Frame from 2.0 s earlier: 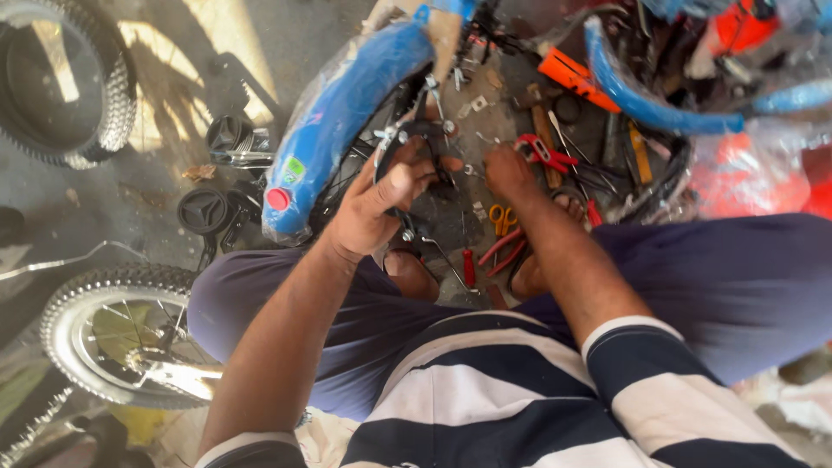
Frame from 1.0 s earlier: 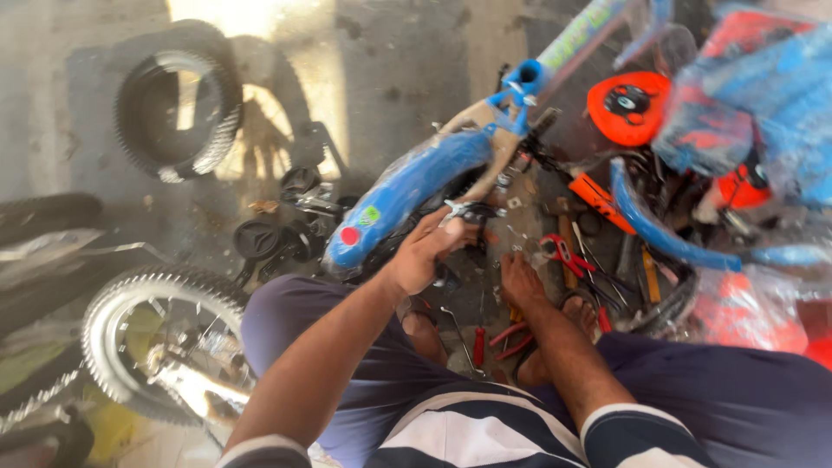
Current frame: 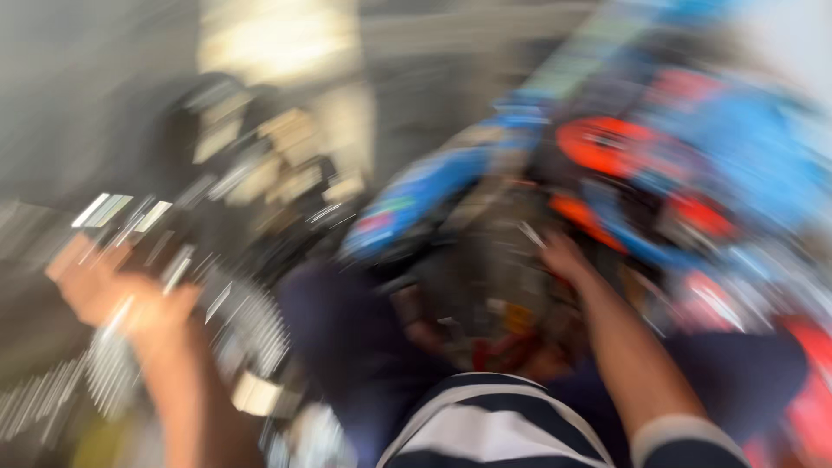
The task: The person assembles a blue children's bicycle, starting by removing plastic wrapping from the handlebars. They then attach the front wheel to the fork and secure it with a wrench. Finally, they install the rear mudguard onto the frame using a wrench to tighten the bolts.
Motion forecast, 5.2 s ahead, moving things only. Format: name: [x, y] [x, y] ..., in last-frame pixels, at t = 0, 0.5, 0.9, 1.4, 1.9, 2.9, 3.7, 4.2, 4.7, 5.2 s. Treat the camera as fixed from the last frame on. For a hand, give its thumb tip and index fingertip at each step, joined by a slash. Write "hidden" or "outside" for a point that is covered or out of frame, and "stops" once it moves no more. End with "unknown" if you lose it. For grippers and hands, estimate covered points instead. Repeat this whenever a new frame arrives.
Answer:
black brake caliper: [130, 227] [334, 236] [472, 242] [483, 255] [488, 256] [491, 255] [484, 249] [485, 252] [489, 259] [494, 265]
small silver wrench: [532, 235] outside [498, 267] [504, 274] [526, 290] [500, 280] [488, 300] [506, 274] [500, 286] [520, 280]
right hand: [541, 242]/[538, 237] outside [521, 273]/[511, 280] [509, 284]/[499, 290] [523, 290]/[528, 284] [502, 288]/[514, 273] [489, 303]/[504, 280] [517, 282]/[516, 266] [517, 290]/[513, 286] [536, 290]/[521, 282]

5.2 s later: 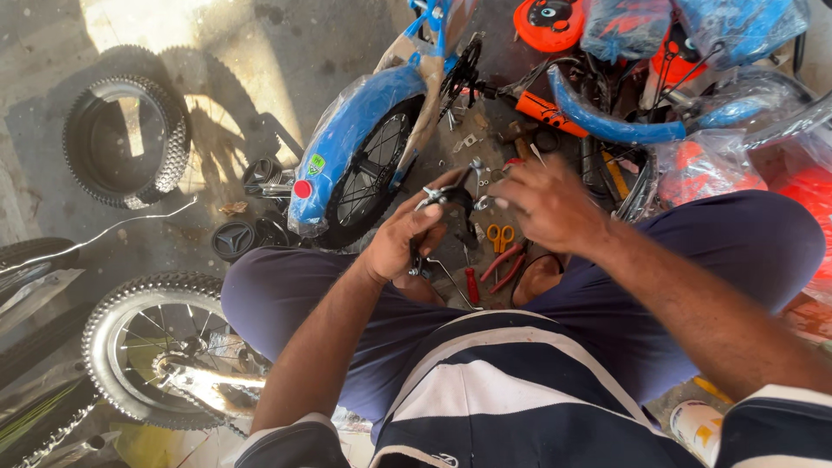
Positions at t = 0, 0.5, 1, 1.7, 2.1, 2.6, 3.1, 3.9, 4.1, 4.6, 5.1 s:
black brake caliper: [454, 195] [456, 195] [454, 192] [453, 192] [450, 195] [445, 192] [419, 196] [409, 107] [406, 115] [415, 108] [421, 108]
small silver wrench: [501, 195] [517, 174] [510, 200] [497, 207] [488, 204] [455, 222] stops
left hand: [436, 206]/[456, 171] [441, 207]/[461, 171] [432, 207]/[456, 167] [430, 212]/[453, 169] [433, 212]/[451, 170] [426, 206]/[443, 211] [413, 189]/[392, 145] [383, 98]/[394, 87] [383, 100]/[374, 68] [421, 141]/[390, 63] [433, 137]/[401, 79]
right hand: [509, 206]/[493, 201] [519, 196]/[500, 192] [517, 206]/[502, 193] [506, 213]/[504, 204] [480, 214]/[490, 201] [469, 208]/[465, 194] [425, 226]/[430, 192] [407, 143]/[414, 134] [406, 151]/[411, 142] [420, 138]/[422, 132] [439, 141]/[439, 126]

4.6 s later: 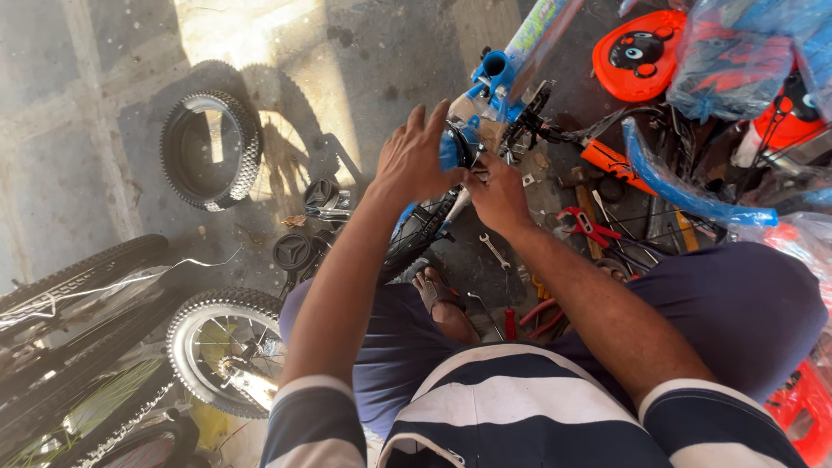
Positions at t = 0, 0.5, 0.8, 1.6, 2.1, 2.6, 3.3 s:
left hand: [462, 180]/[441, 100] [475, 174]/[450, 112] [467, 175]/[441, 118] [464, 175]/[442, 126] [461, 178]/[441, 132] [460, 180]/[450, 130] [461, 181]/[443, 132]
right hand: [462, 175]/[465, 168] [481, 178]/[483, 162] [525, 214]/[524, 213] [505, 155]/[501, 155] [467, 123]/[465, 116] [459, 134]/[454, 124] [459, 138]/[453, 127]

